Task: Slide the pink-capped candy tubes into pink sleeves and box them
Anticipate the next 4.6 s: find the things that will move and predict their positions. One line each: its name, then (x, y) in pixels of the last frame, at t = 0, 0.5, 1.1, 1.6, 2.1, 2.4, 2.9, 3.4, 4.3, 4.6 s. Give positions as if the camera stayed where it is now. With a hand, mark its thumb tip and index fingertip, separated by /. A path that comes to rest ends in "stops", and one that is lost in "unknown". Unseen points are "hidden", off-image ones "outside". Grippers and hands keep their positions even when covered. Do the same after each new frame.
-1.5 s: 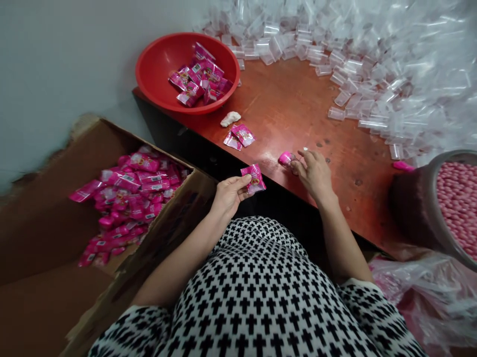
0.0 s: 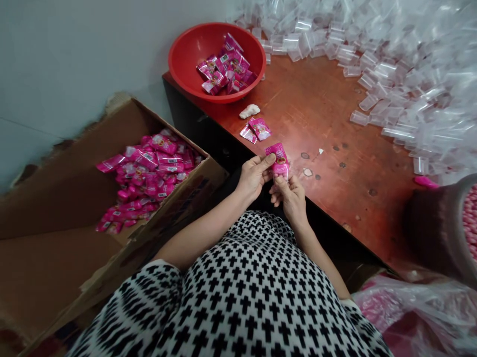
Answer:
pink printed sleeve: (276, 155) (270, 152) (269, 154) (278, 159) (275, 161) (281, 160) (274, 164) (272, 163) (269, 164) (265, 167)
pink-capped candy tube: (280, 174) (276, 173) (275, 172) (277, 176) (269, 178) (270, 175) (263, 180) stops
left hand: (278, 155)/(274, 160) (280, 163)/(276, 169) (277, 166)/(276, 171) (284, 176)/(282, 178) (274, 171)/(277, 181) (277, 178)/(279, 189) (262, 175)/(263, 184) (265, 187)/(267, 192) (266, 176)/(265, 183) (265, 184)/(264, 190)
right hand: (278, 177)/(279, 182) (282, 179)/(282, 176) (280, 181)/(285, 180) (281, 183)/(287, 181) (276, 188)/(283, 190) (278, 186)/(283, 188) (274, 187)/(279, 189) stops

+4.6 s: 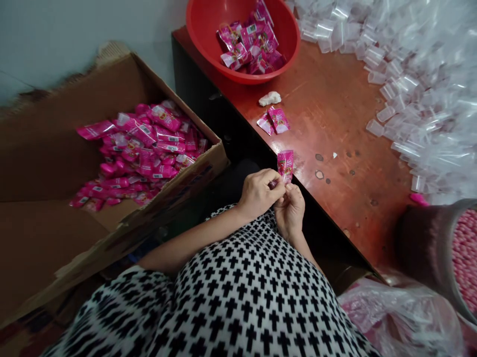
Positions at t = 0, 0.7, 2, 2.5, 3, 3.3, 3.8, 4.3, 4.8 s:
pink printed sleeve: hidden hidden hidden hidden hidden (323, 62) (327, 130) (313, 153) (306, 152)
clear tube of pink candies: hidden hidden hidden hidden (297, 57) (326, 83) (325, 155) (317, 177) (307, 174)
left hand: (284, 183)/(281, 189) (287, 178)/(282, 189) (257, 139)/(258, 134) (267, 132)/(272, 124) (283, 145)/(289, 141) (299, 125)/(300, 126) (333, 139)/(322, 150) (320, 152)/(311, 159) (311, 149)/(300, 162)
right hand: (287, 186)/(289, 189) (286, 184)/(288, 186) (278, 126)/(282, 125) (291, 66)/(292, 53) (299, 64)/(291, 53) (329, 87)/(326, 81) (329, 158)/(326, 150) (321, 177)/(317, 168) (313, 176)/(309, 167)

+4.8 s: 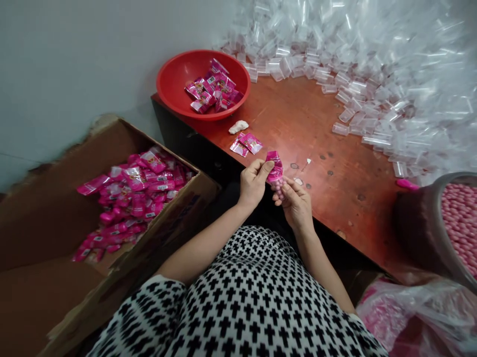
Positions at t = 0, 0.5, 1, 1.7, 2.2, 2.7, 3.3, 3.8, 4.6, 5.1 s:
pink printed sleeve: (274, 165) (277, 168) (294, 160) (330, 163) (325, 166) (321, 173) (315, 181) (335, 179) stops
clear tube of pink candies: (277, 184) (279, 182) (291, 172) (290, 165) (294, 162) (296, 164) (296, 164) (296, 164) (291, 165) (290, 162)
pink tube cap: hidden hidden hidden hidden hidden (311, 175) (305, 183) (291, 175) (301, 156) (296, 156)
left hand: (273, 162)/(270, 175) (275, 166)/(273, 173) (289, 173)/(292, 175) (292, 162)/(293, 159) (294, 168)/(295, 158) (308, 177)/(304, 175) (299, 181)/(295, 192) (289, 178)/(286, 182) (294, 170)/(291, 161) (292, 164)/(289, 166)
right hand: (283, 185)/(280, 178) (282, 182)/(278, 177) (297, 174)/(295, 169) (329, 160)/(329, 160) (324, 164)/(325, 165) (320, 171)/(319, 171) (323, 174)/(319, 179) (337, 176)/(359, 167) (302, 161)/(298, 154) (299, 161)/(297, 157)

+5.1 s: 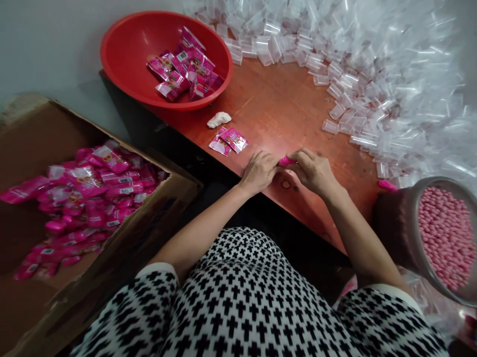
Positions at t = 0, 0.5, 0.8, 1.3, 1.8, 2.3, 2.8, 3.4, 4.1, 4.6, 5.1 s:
pink printed sleeve: (323, 184) (323, 184) (323, 184) (323, 184) (323, 184) (323, 184) (322, 184) (289, 198) (235, 176) (227, 167) (236, 166)
clear tube of pink candies: (278, 166) (281, 163) (281, 164) (277, 170) (251, 227) (269, 207) (274, 169) (269, 170) (266, 167) (274, 171) (247, 193)
pink tube cap: (285, 162) (288, 158) (287, 158) (284, 164) (259, 224) (279, 201) (283, 164) (280, 165) (274, 159) (270, 157) (246, 179)
left hand: (280, 167)/(278, 168) (281, 164)/(282, 167) (282, 165)/(281, 170) (275, 172)/(281, 169) (253, 222)/(259, 219) (269, 200)/(272, 195) (276, 168)/(273, 163) (287, 194)/(288, 197) (231, 173)/(230, 178) (220, 164)/(221, 169) (228, 164)/(230, 170)
right hand: (288, 165)/(286, 161) (292, 164)/(289, 161) (291, 165)/(288, 166) (285, 176)/(282, 164) (261, 231)/(258, 217) (279, 212)/(282, 189) (326, 179)/(329, 177) (288, 192)/(291, 193) (267, 163)/(283, 153) (275, 169)/(272, 177) (254, 191)/(247, 197)

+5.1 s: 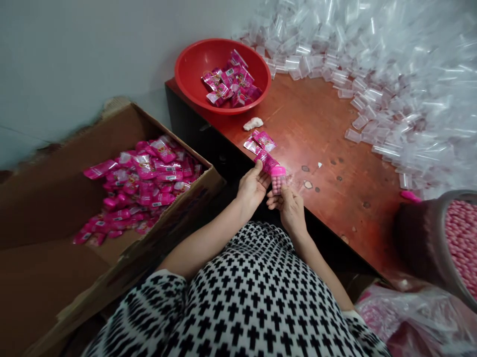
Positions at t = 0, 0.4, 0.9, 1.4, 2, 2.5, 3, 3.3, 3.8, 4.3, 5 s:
pink printed sleeve: (267, 162) (269, 161) (274, 158) (277, 160) (282, 155) (289, 161) (284, 171) (289, 179) (280, 177) (277, 177) (271, 172)
clear tube of pink candies: (278, 183) (280, 183) (281, 183) (283, 186) (286, 183) (292, 185) (317, 172) (320, 173) (326, 174) (326, 174) (319, 187)
pink tube cap: (278, 172) (279, 173) (281, 172) (280, 175) (286, 173) (292, 177) (314, 167) (316, 167) (319, 166) (319, 166) (328, 181)
left hand: (261, 159)/(262, 164) (265, 159)/(264, 166) (272, 155)/(268, 161) (278, 156)/(272, 163) (288, 166)/(284, 173) (291, 170)/(286, 179) (279, 174)/(274, 182) (279, 176)/(275, 186) (283, 174)/(283, 177) (275, 172)/(273, 176) (265, 162)/(265, 168)
right hand: (284, 183)/(275, 189) (283, 184)/(276, 187) (283, 185)/(276, 186) (287, 186)/(279, 187) (290, 187)/(285, 182) (291, 184)/(284, 185) (312, 170)/(318, 165) (300, 173)/(302, 167) (290, 176)/(294, 175) (291, 178)/(290, 176) (324, 186)/(323, 180)

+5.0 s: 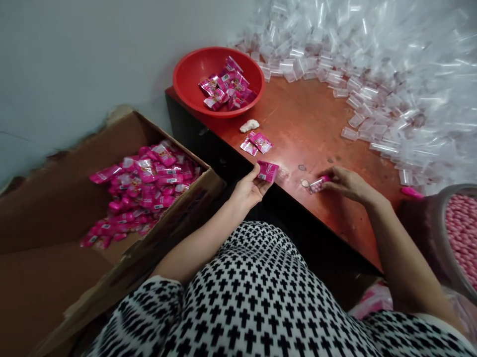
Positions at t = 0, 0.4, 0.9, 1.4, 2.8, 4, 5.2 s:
pink printed sleeve: (267, 172) (271, 173) (274, 174) (283, 174) (278, 176) (273, 174) (277, 175)
clear tube of pink candies: (316, 185) (296, 185) (291, 186) (292, 184) (283, 180) (277, 179) (276, 180)
pink tube cap: (325, 179) (304, 199) (300, 197) (299, 192) (290, 187) hidden hidden
left hand: (260, 162)/(261, 168) (263, 164)/(265, 168) (266, 165)/(269, 169) (279, 164)/(277, 173) (284, 175)/(283, 180) (276, 170)/(277, 179) (274, 172)/(277, 175)
right hand: (321, 184)/(321, 178) (303, 191)/(306, 191) (293, 193)/(297, 189) (292, 191)/(299, 185) (295, 182)/(296, 183) (284, 181)/(284, 186) (286, 167)/(282, 162)

